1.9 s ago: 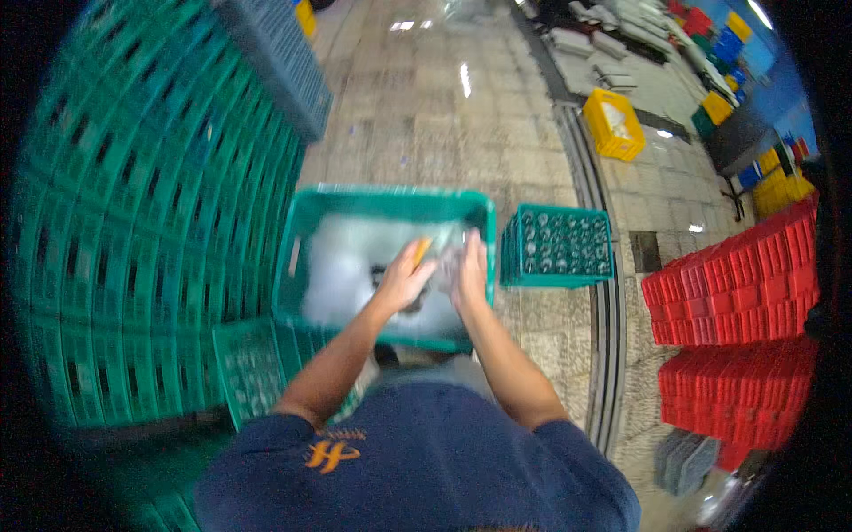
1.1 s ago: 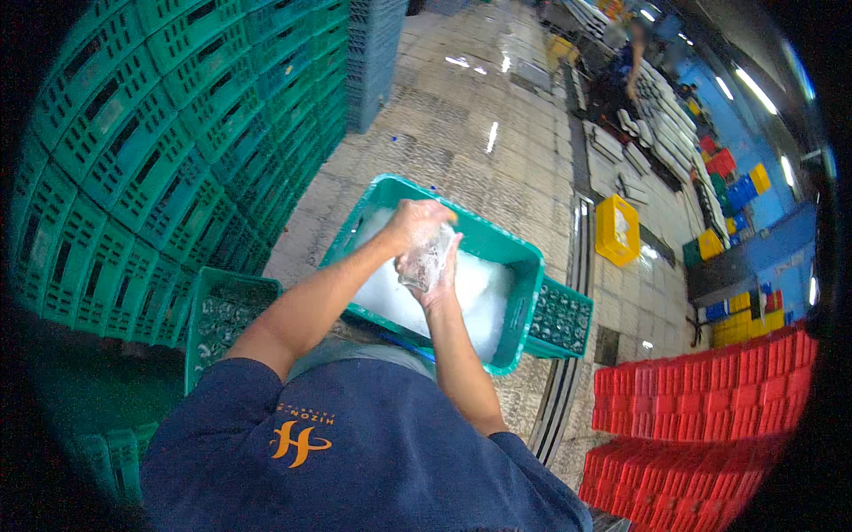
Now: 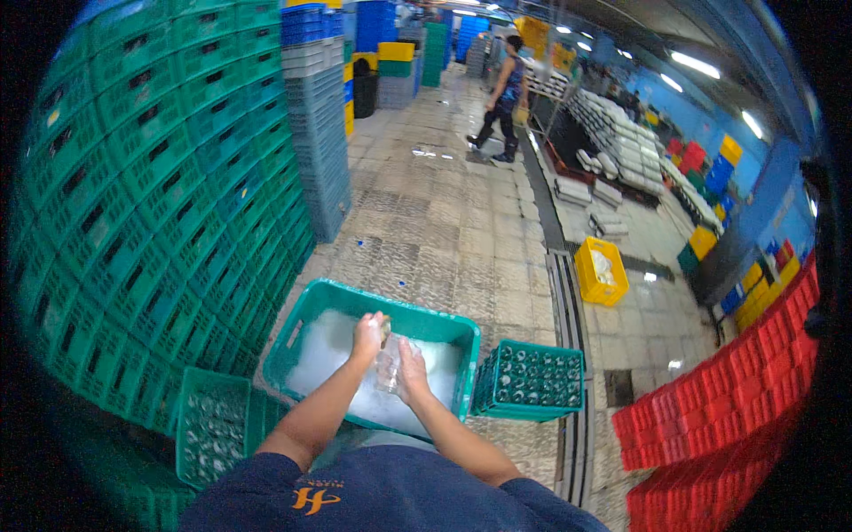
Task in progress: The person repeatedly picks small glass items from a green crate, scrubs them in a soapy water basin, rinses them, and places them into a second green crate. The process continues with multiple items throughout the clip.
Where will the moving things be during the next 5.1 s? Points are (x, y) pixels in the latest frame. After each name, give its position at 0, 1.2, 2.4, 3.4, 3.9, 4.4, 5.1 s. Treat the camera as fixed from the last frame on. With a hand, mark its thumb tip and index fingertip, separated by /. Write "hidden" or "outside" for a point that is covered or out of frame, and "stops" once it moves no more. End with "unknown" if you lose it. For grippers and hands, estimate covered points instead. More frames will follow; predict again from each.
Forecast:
yellow and green sponge: (385, 329) (375, 351) hidden (353, 330) (354, 326) (377, 334) (413, 346)
clear drinking glass: (389, 364) (373, 356) (439, 392) (364, 359) (364, 337) (361, 351) (408, 345)
left hand: (384, 316)/(387, 321) (368, 341)/(368, 333) (382, 408)/(382, 410) (350, 326)/(346, 329) (353, 334)/(357, 331) (358, 325)/(349, 329) (416, 377)/(413, 347)
right hand: (401, 340)/(391, 342) (393, 336)/(370, 322) (453, 370)/(448, 373) (356, 337)/(370, 331) (348, 329)/(370, 323) (377, 342)/(364, 345) (415, 316)/(407, 315)

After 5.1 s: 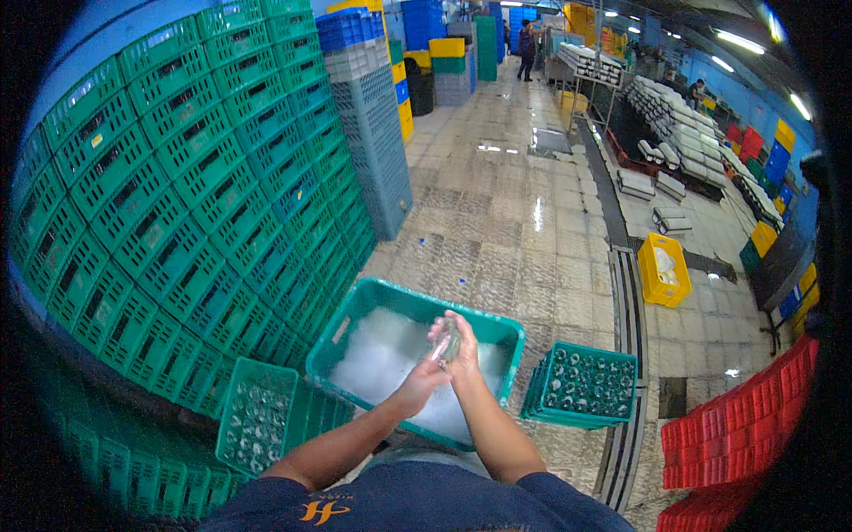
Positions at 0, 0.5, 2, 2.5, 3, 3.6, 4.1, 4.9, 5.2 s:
yellow and green sponge: (449, 346) (430, 347) hidden (355, 365) (289, 371) (246, 373) (267, 374) (334, 373) (392, 350)
clear drinking glass: (445, 344) (431, 342) (450, 365) (386, 360) (251, 382) (255, 379) (252, 374) hidden hidden
clear drinking glass: hidden hidden hidden hidden hidden hidden hidden (342, 361) (430, 392)
left hand: (448, 378)/(450, 347) (431, 379)/(434, 348) (451, 369)/(450, 360) (371, 364)/(360, 349) (235, 384)/(234, 388) (251, 377)/(241, 370) (273, 381)/(272, 381) (331, 381)/(332, 372) (395, 357)/(398, 353)
right hand: (453, 317)/(446, 314) (439, 319)/(433, 319) (460, 346)/(447, 351) (391, 339)/(383, 342) (350, 397)/(354, 386) (348, 395)/(353, 385) (347, 394)/(356, 385) (340, 386)/(339, 343) (419, 392)/(440, 364)

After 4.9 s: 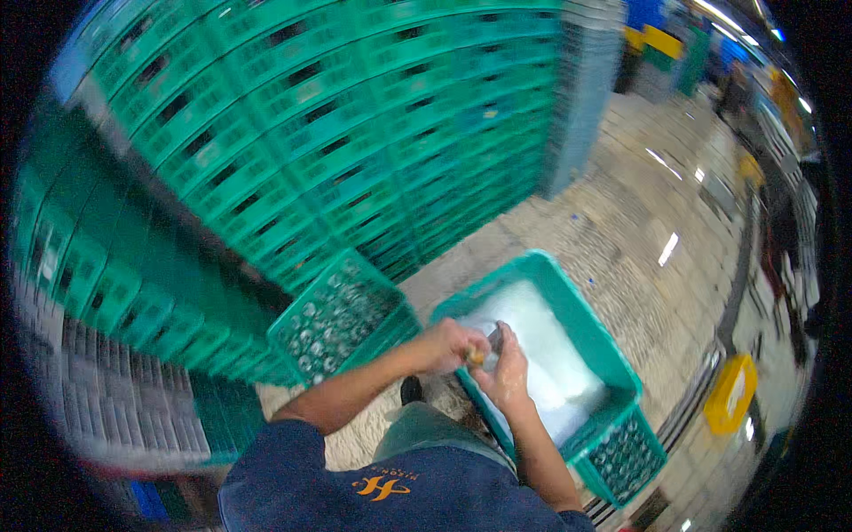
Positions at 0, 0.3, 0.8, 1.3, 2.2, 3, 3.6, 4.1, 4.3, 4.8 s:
yellow and green sponge: (474, 355) (526, 343) (556, 376) hidden hidden (554, 297) (544, 293) (579, 345) (587, 342) (565, 328)
clear drinking glass: (490, 346) (543, 415) (572, 416) (500, 322) (507, 397) (539, 331) (522, 329) (562, 368) (548, 366) (545, 333)
left hand: (466, 361)/(473, 352) (527, 353)/(529, 348) (548, 396)/(554, 381) (516, 327)/(531, 313) (533, 373)/(531, 378) (546, 326)/(557, 310) (542, 295)/(546, 294) (573, 367)/(577, 355) (574, 353)/(581, 343) (517, 322)/(529, 320)
right hand: (469, 367)/(497, 324) (536, 412)/(566, 391) (596, 408)/(595, 406) (542, 323)/(519, 311) (513, 368)/(545, 353) (576, 332)/(564, 326) (559, 319)/(523, 306) (598, 366)/(575, 349) (588, 358)/(557, 339) (525, 323)/(557, 328)

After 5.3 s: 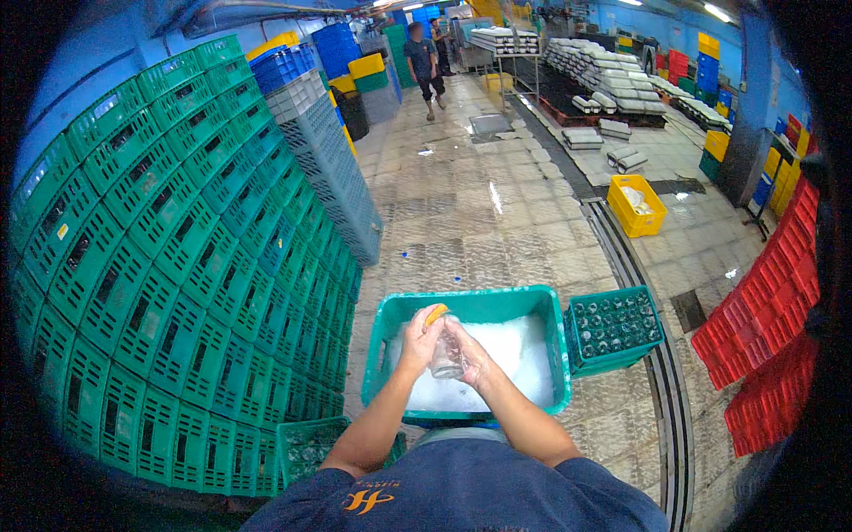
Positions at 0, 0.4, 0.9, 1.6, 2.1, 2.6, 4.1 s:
yellow and green sponge: (435, 314) (440, 306) (437, 321) (432, 341) hidden hidden hidden
clear drinking glass: (446, 351) (451, 334) (457, 338) (433, 331) (416, 343) (428, 356) (488, 370)
left hand: (438, 321)/(436, 305) (434, 304)/(430, 310) (456, 314)/(445, 323) (429, 365)/(424, 349) (420, 376)/(423, 343) (449, 378)/(437, 348) (490, 343)/(490, 335)
right hand: (448, 321)/(434, 328) (463, 321)/(450, 327) (470, 319)/(455, 326) (451, 299)/(444, 308) (424, 312)/(422, 314) (425, 323)/(427, 324) (482, 368)/(485, 362)

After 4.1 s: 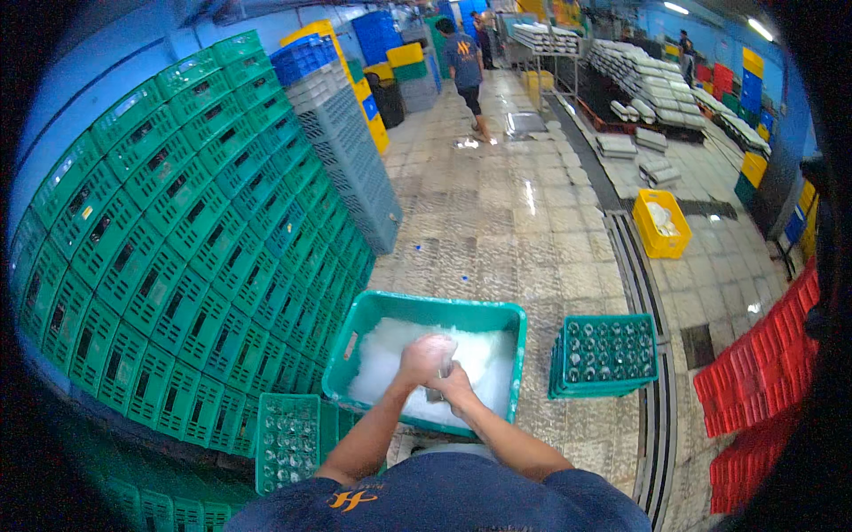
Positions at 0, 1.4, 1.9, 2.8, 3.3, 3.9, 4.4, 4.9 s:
yellow and green sponge: hidden (309, 399) (270, 400) hidden hidden (419, 350) (461, 348) (421, 326)
clear drinking glass: (437, 376) (310, 375) (280, 399) hidden hidden hidden hidden hidden
clear drinking glass: hidden hidden hidden hidden (269, 400) (450, 385) (492, 360) (435, 347)
left hand: (441, 351)/(444, 343) (299, 386)/(300, 379) (278, 401)/(272, 401) (309, 413)/(309, 415) (264, 404)/(262, 401) (417, 354)/(418, 355) (465, 360)/(469, 352) (432, 341)/(432, 334)
right hand: (429, 374)/(438, 368) (379, 404)/(383, 381) (395, 406)/(393, 394) (388, 419)/(395, 407) (340, 401)/(349, 376) (437, 383)/(454, 360) (494, 341)/(495, 341) (450, 327)/(434, 331)

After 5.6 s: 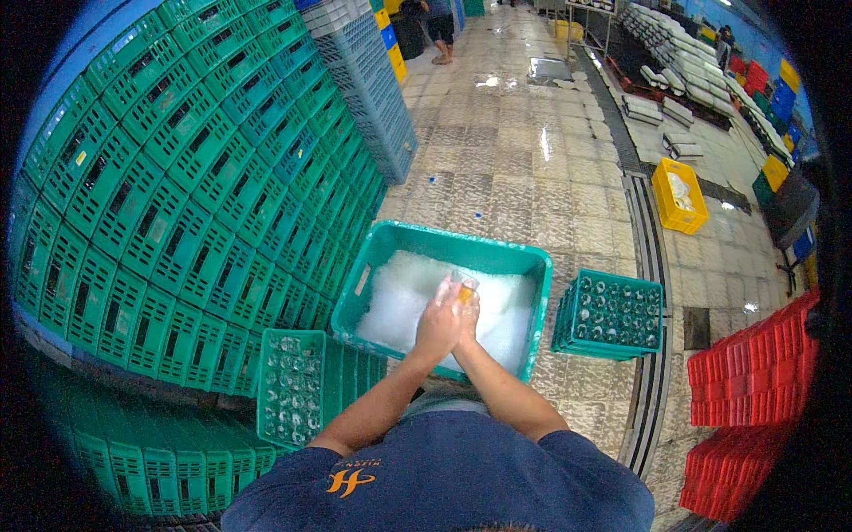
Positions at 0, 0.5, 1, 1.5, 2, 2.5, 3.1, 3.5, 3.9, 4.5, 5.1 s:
yellow and green sponge: (466, 293) (408, 270) (409, 268) (432, 266) (456, 264) (436, 281) (430, 274) (408, 277) (407, 284) (405, 296) (275, 359)
clear drinking glass: (462, 289) (397, 309) (411, 286) (445, 273) (449, 303) (445, 283) (428, 276) (409, 303) (432, 314) (413, 293) (288, 351)
left hand: (452, 293)/(449, 281) (401, 265)/(404, 262) (406, 273)/(407, 266) (417, 273)/(417, 271) (441, 254)/(443, 260) (436, 281)/(435, 276) (429, 314)/(436, 284) (409, 259)/(410, 262) (438, 279)/(434, 278) (417, 307)/(398, 284) (284, 353)/(282, 356)
right hand: (463, 284)/(451, 283) (411, 282)/(396, 287) (427, 269)/(414, 270) (415, 274)/(442, 265) (452, 273)/(435, 278) (465, 263)/(459, 262) (432, 247)/(430, 246) (405, 302)/(406, 299) (425, 305)/(421, 298) (420, 267)/(410, 274) (377, 349)/(378, 326)

